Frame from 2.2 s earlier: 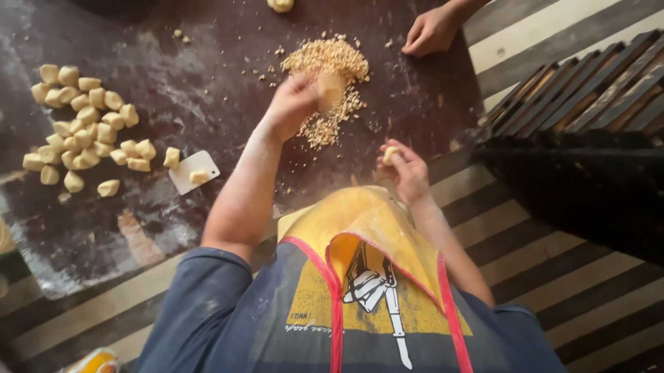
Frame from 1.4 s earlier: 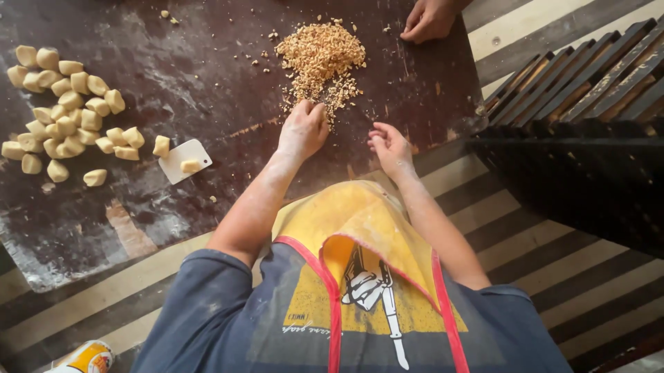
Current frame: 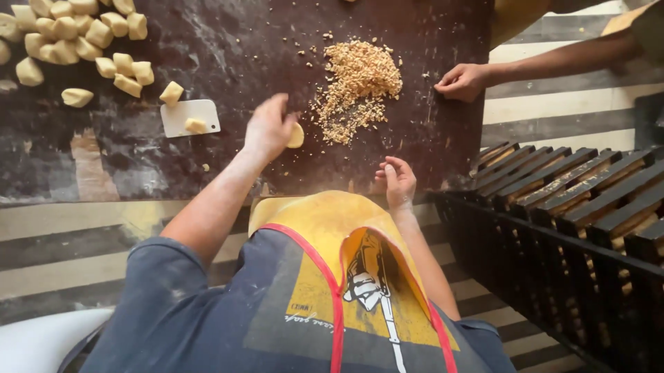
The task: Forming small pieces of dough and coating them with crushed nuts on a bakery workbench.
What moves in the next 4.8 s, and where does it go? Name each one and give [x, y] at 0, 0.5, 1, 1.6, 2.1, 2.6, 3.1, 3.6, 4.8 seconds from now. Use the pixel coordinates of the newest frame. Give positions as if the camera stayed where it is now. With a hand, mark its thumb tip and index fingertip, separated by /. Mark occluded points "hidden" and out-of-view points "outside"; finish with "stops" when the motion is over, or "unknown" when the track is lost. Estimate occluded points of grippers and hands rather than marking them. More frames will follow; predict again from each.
small dough piece: [295, 135] [317, 68] outside hidden hidden hidden hidden hidden hidden
small dough piece: [195, 125] [195, 125] [195, 125] [187, 157] [239, 141] [302, 144] [285, 152] [269, 160] [290, 162]
small dough piece: [171, 93] [171, 93] [171, 93] [275, 145] [352, 183] [390, 213] [365, 191] [368, 202] [363, 200]
left hand: [292, 115]/[284, 96] [297, 152]/[303, 139] [284, 140]/[280, 126] [198, 159]/[184, 149] [255, 148]/[245, 131] [305, 151]/[303, 133] [293, 117]/[272, 88] [273, 125]/[267, 113] [297, 164]/[286, 145]
right hand: [388, 165]/[387, 157] [390, 171]/[389, 163] [352, 154]/[349, 147] [173, 124]/[153, 123] [356, 181]/[358, 170] [397, 213]/[400, 204] [378, 190]/[370, 181] [366, 191]/[363, 182] [366, 195]/[362, 187]

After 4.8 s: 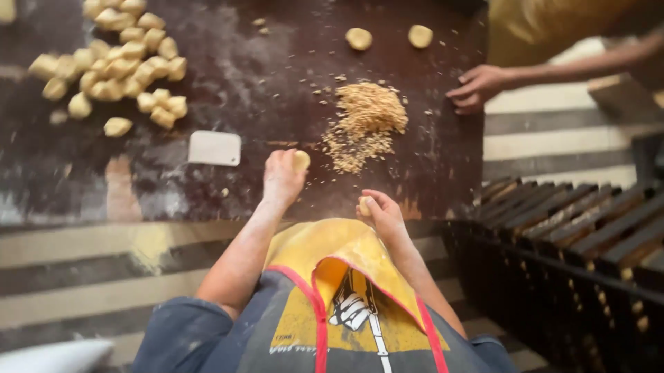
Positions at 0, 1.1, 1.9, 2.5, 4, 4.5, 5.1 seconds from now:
small dough piece: [300, 161] hidden hidden [348, 13] [348, 13] [348, 13] hidden
small dough piece: [365, 205] [326, 131] [250, 149] [251, 150] [262, 37] stops
small dough piece: [117, 126] [117, 126] [117, 126] [117, 126] [117, 126] [98, 150] [235, 140]
handful of dough pieces: [162, 107] [162, 107] [162, 107] [162, 107] [162, 107] [206, 124] [264, 146]
left hand: [302, 169]/[292, 151] [327, 140]/[325, 133] [249, 134]/[225, 121] [250, 155]/[235, 142] [89, 136]/[57, 117] [113, 154]/[96, 141] [239, 147]/[239, 129]
right hand: [368, 200]/[364, 194] [350, 162]/[353, 145] [364, 158]/[361, 154] [365, 219]/[379, 222] [160, 145]/[142, 116] [134, 137]/[116, 113] [279, 137]/[260, 121]

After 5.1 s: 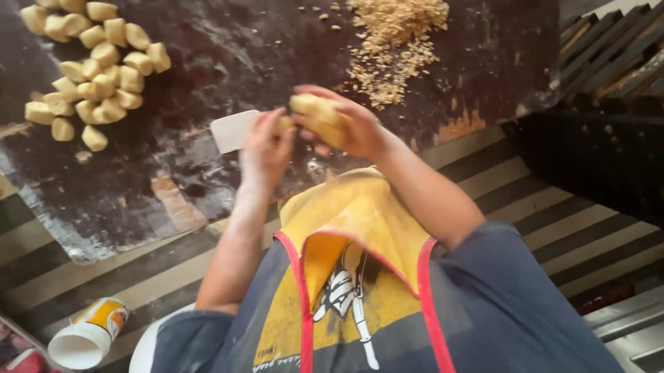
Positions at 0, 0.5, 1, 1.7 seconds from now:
small dough piece: [283, 124] [286, 116] [263, 127] [237, 138]
handful of dough pieces: [320, 117] [417, 153] [389, 146] [393, 140]
left hand: [289, 128]/[280, 108] [290, 118]/[281, 103] [236, 98]/[200, 83] [239, 134]/[222, 129]
right hand: [337, 102]/[300, 89] [431, 143]/[415, 126] [402, 135]/[391, 118] [394, 129]/[388, 111]

